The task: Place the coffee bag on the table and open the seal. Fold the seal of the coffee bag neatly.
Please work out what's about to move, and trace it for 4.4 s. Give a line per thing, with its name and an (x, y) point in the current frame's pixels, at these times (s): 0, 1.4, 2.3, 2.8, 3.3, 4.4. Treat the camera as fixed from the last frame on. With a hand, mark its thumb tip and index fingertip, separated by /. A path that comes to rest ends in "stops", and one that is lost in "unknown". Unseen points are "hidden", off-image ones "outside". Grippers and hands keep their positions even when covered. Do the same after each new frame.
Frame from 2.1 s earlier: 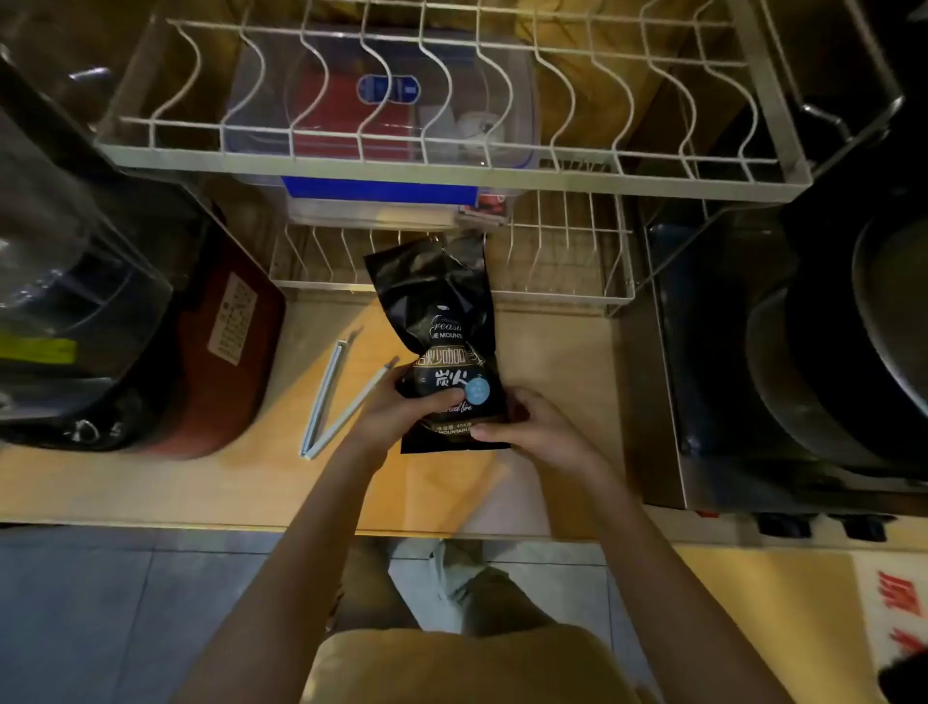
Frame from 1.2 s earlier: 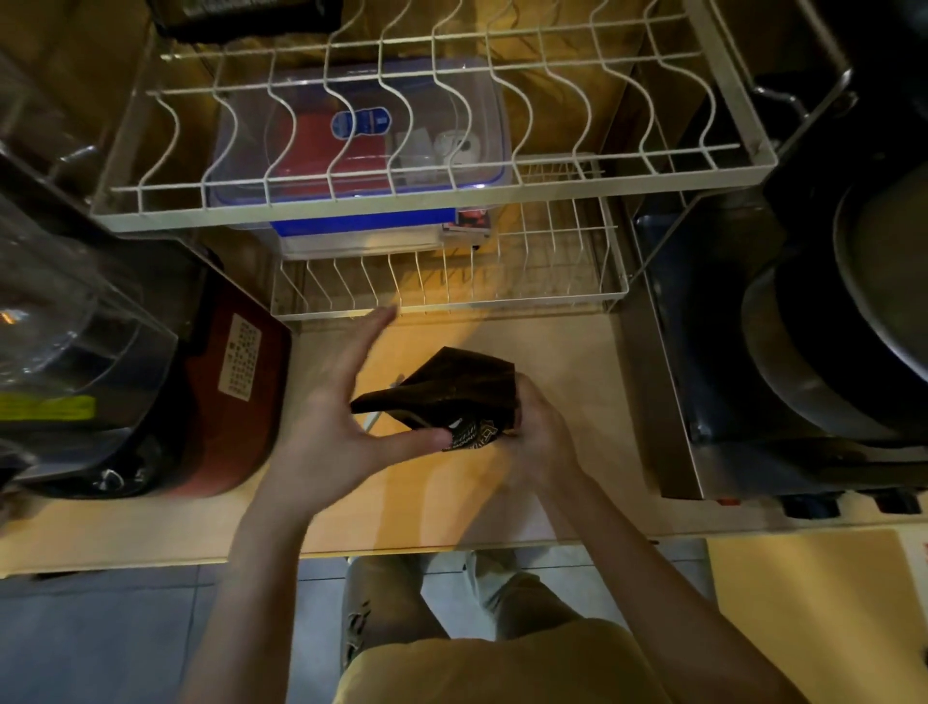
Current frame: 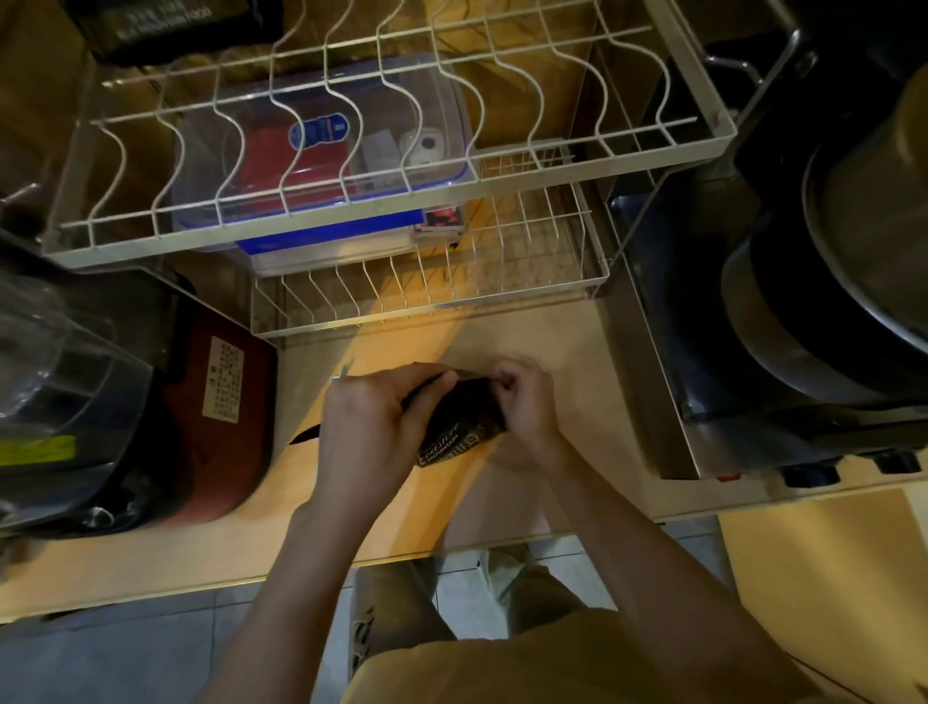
black coffee bag: (461, 414) (455, 397) (442, 388) (472, 417) (492, 342) (466, 399)
left hand: (450, 371)/(456, 363) (480, 337)/(478, 287) (461, 448)/(429, 385) (489, 431)/(448, 377) (464, 415)/(432, 372) (445, 450)/(416, 442)
right hand: (499, 386)/(487, 386) (463, 438)/(457, 345) (477, 422)/(459, 355) (455, 417)/(449, 398) (455, 414)/(455, 399) (474, 379)/(463, 385)

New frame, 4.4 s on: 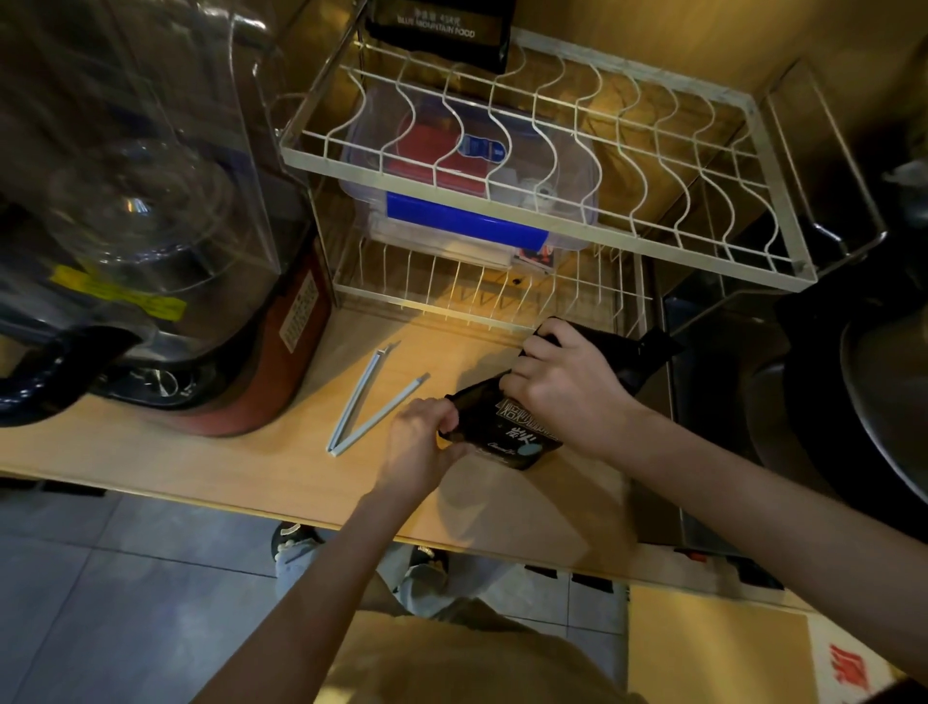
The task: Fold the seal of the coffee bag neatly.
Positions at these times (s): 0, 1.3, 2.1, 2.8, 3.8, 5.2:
black coffee bag: (513, 409) (509, 418) (537, 425) (530, 412) (524, 404) (552, 403)
left hand: (468, 450)/(451, 432) (469, 459)/(450, 446) (522, 464)/(507, 389) (517, 453)/(491, 368) (524, 416)/(526, 410) (520, 401)/(516, 390)
right hand: (533, 393)/(521, 395) (537, 390)/(537, 401) (516, 388)/(503, 379) (528, 371)/(523, 360) (521, 362)/(521, 362) (558, 358)/(544, 355)

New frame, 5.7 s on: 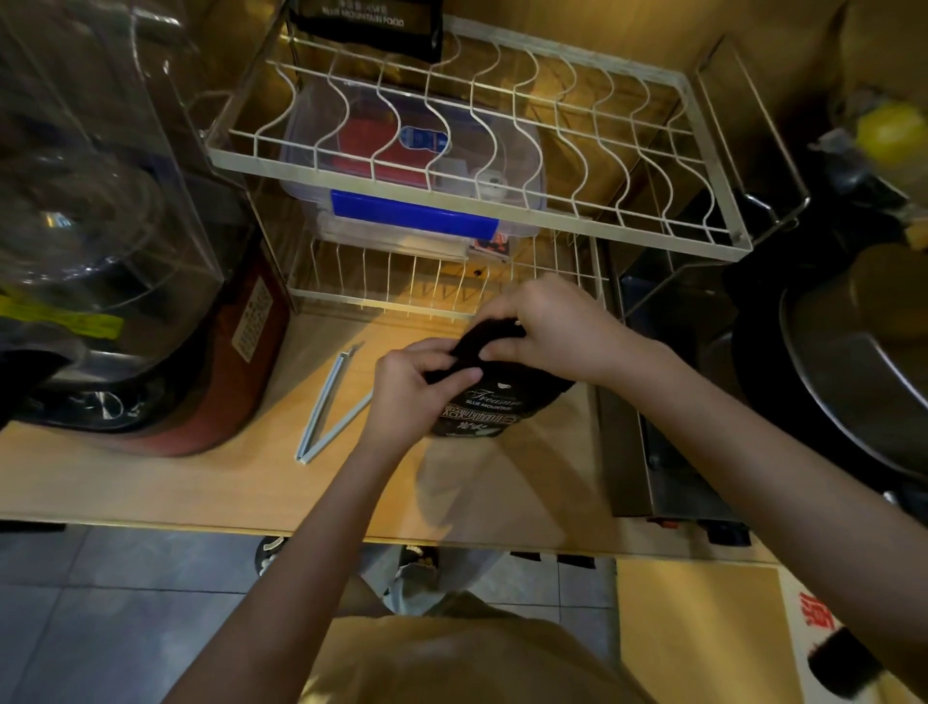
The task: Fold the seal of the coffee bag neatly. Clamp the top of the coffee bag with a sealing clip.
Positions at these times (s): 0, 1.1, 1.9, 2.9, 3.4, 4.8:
black coffee bag: (497, 386) (478, 381) (479, 376) (472, 409) (468, 397) (464, 410)
light blue sealing clip: (328, 406) (328, 406) (328, 406) (328, 406) (328, 406) (470, 382)
left hand: (475, 372)/(472, 364) (457, 365)/(441, 325) (452, 332)/(444, 306) (450, 370)/(452, 367) (389, 372)/(379, 358) (436, 372)/(458, 326)
right hand: (477, 347)/(460, 328) (511, 393)/(517, 357) (529, 348)/(530, 325) (515, 380)/(507, 365) (512, 362)/(505, 356) (510, 370)/(499, 360)

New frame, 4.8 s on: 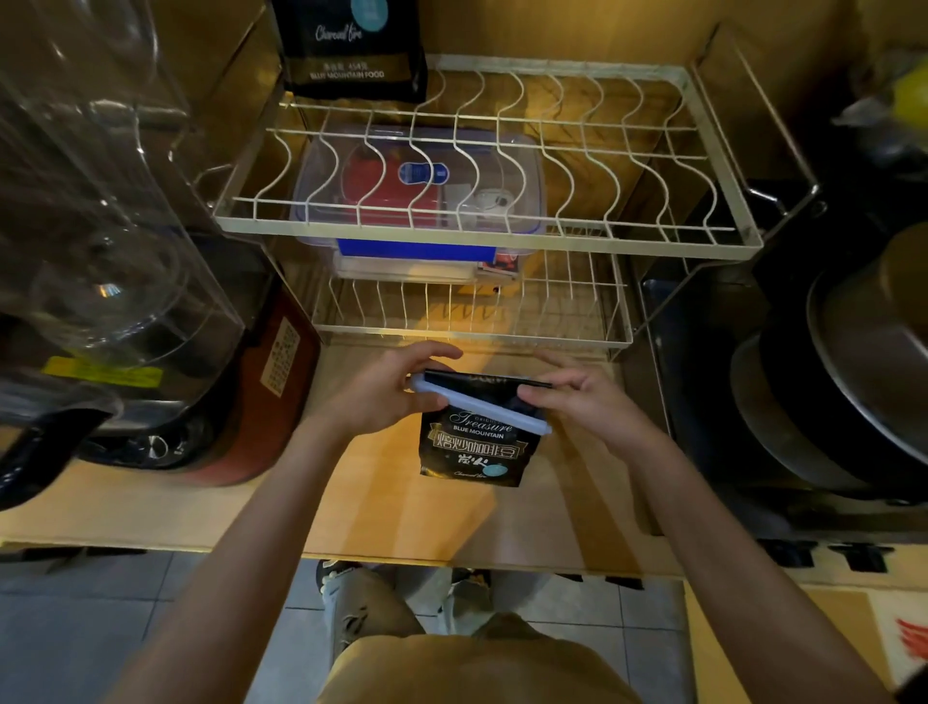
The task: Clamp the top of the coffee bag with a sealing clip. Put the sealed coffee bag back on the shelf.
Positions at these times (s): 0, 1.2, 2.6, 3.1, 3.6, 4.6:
black coffee bag: (477, 433) (493, 439) (498, 438) (478, 438) (510, 322) outside
light blue sealing clip: (478, 405) (518, 390) (503, 397) (488, 398) (563, 225) outside
left hand: (445, 396)/(465, 350) (520, 396)/(524, 377) (506, 445)/(511, 347) (445, 494)/(440, 429) (458, 414)/(467, 324) (478, 1)/outside
right hand: (519, 389)/(511, 379) (530, 407)/(524, 380) (501, 493)/(502, 430) (499, 494)/(506, 434) (547, 406)/(557, 323) (547, 9)/outside

